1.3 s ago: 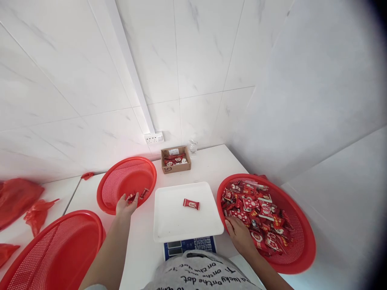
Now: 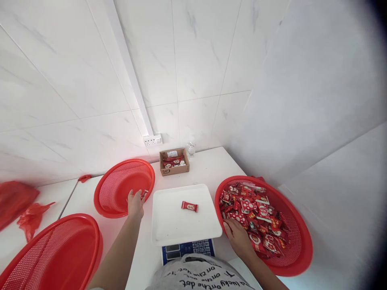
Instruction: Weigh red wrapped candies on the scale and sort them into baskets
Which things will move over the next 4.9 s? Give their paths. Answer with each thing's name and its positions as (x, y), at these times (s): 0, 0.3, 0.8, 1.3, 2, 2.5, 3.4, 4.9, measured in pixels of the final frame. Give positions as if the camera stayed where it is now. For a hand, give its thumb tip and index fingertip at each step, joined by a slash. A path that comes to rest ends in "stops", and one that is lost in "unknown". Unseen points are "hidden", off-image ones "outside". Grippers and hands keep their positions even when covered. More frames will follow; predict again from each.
handful of red wrapped candies: (144, 194) (144, 194) (144, 194) (144, 194) (144, 194) (144, 194) (129, 196) hidden
red KitKat bar: (190, 207) (190, 207) (191, 209) (190, 210) (159, 205) (135, 197) hidden hidden

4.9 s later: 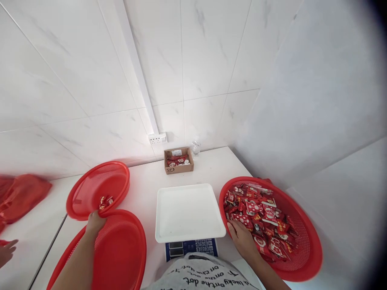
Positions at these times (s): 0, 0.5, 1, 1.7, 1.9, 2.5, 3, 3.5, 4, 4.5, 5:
red and white patterned candy: hidden hidden hidden hidden hidden hidden (250, 200) (201, 211) (197, 216) (197, 216) (191, 214)
orange-red wrapped candy: hidden hidden hidden hidden hidden hidden (240, 200) (206, 210) (202, 229) stops
right hand: (228, 223)/(225, 222) (229, 223)/(225, 221) (234, 225)/(234, 210) (243, 212)/(243, 202) (230, 218)/(229, 199) (243, 213)/(238, 200) (242, 202)/(248, 195) (203, 215)/(202, 206) (211, 216)/(210, 208) (242, 212)/(250, 199) (234, 224)/(231, 210)

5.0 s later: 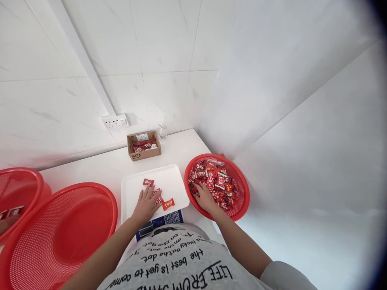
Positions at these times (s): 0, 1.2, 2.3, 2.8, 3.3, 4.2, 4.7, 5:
red and white patterned candy: (158, 196) (151, 197) (150, 192) stops
orange-red wrapped candy: (168, 204) (155, 208) (151, 208) (151, 208) (188, 194) hidden hidden hidden
dark red wrapped candy: hidden hidden (212, 184) (160, 196) stops
red candy with white lettering: hidden hidden hidden hidden hidden hidden (207, 181) (171, 188)
left hand: (160, 203)/(161, 191) (150, 212)/(157, 208) (146, 210)/(150, 203) (154, 210)/(157, 205) (163, 210)/(164, 200) (156, 210)/(157, 201) (155, 211)/(157, 203) (155, 212)/(157, 205)
right hand: (196, 195)/(194, 184) (204, 187)/(204, 182) (211, 185)/(209, 178) (171, 200)/(168, 189) (192, 195)/(187, 190) (198, 180)/(196, 174) (203, 180)/(202, 180) (181, 189)/(178, 184)

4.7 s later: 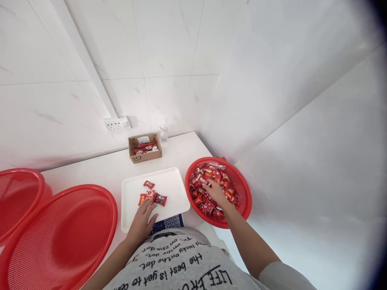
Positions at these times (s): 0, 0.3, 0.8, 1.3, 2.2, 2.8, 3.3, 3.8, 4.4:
dark red wrapped candy: (160, 199) (160, 199) (162, 208) (158, 207) stops
red candy with white lettering: (207, 184) (171, 191) (165, 190) stops
red candy packet: hidden hidden hidden hidden hidden hidden (224, 186) (207, 182) (170, 199)
left hand: (155, 214)/(157, 206) (155, 216)/(157, 209) (163, 217)/(167, 205) (153, 217)/(155, 205) (154, 214)/(156, 203) (153, 213)/(156, 203) (150, 214)/(152, 205) (148, 215)/(149, 203) (158, 207)/(151, 191)
right hand: (203, 183)/(202, 183) (181, 193)/(178, 187) (214, 181)/(214, 174) (211, 182)/(214, 175) (216, 182)/(214, 183) unknown

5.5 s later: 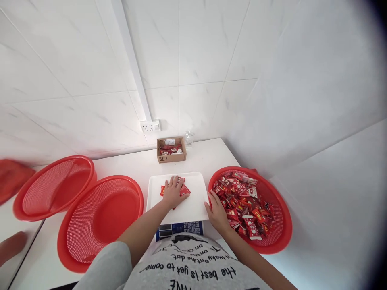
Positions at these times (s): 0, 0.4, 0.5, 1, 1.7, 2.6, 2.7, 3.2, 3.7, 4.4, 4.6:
small red wrapped candy: (180, 180) (180, 183) (180, 183) (179, 187) (183, 192) hidden hidden hidden hidden hidden hidden
red and white patterned candy: hidden hidden hidden (128, 193) (118, 231) stops
red candy with white lettering: hidden hidden (180, 183) (130, 191) (124, 205) stops
red candy packet: (185, 191) (183, 189) (181, 187) (131, 198) (134, 200) stops
left hand: (188, 194)/(184, 179) (186, 191)/(183, 188) (183, 186)/(180, 185) (135, 188)/(129, 189) (187, 196)/(186, 189) (122, 196)/(126, 195) (128, 194)/(131, 191) (153, 195)/(150, 184) (169, 203)/(172, 200) (173, 204)/(175, 202) (174, 204)/(176, 203)

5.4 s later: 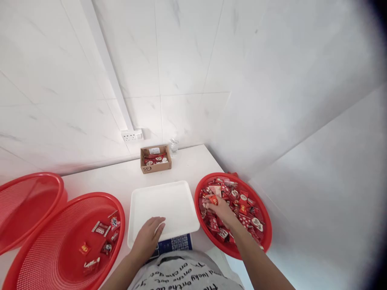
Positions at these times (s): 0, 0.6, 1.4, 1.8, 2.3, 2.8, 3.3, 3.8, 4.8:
dark red wrapped candy: (206, 201) (171, 217) (175, 215) (167, 211) (164, 216) stops
orange-red wrapped candy: (213, 199) (181, 211) (182, 220) (188, 216) (179, 222) (169, 227) stops
left hand: (163, 227)/(167, 223) (161, 228)/(165, 221) (171, 217)/(175, 209) (168, 215)/(167, 208) (172, 228)/(175, 218) (156, 226)/(158, 216) (155, 226)/(155, 215) (157, 226)/(158, 216) (157, 229)/(158, 219)
right hand: (207, 206)/(205, 199) (176, 214)/(173, 204) (182, 224)/(176, 216) (188, 220)/(182, 213) (209, 209)/(206, 197) (214, 213)/(216, 203) (214, 213)/(218, 200) (210, 213)/(214, 201) (224, 203)/(228, 194)

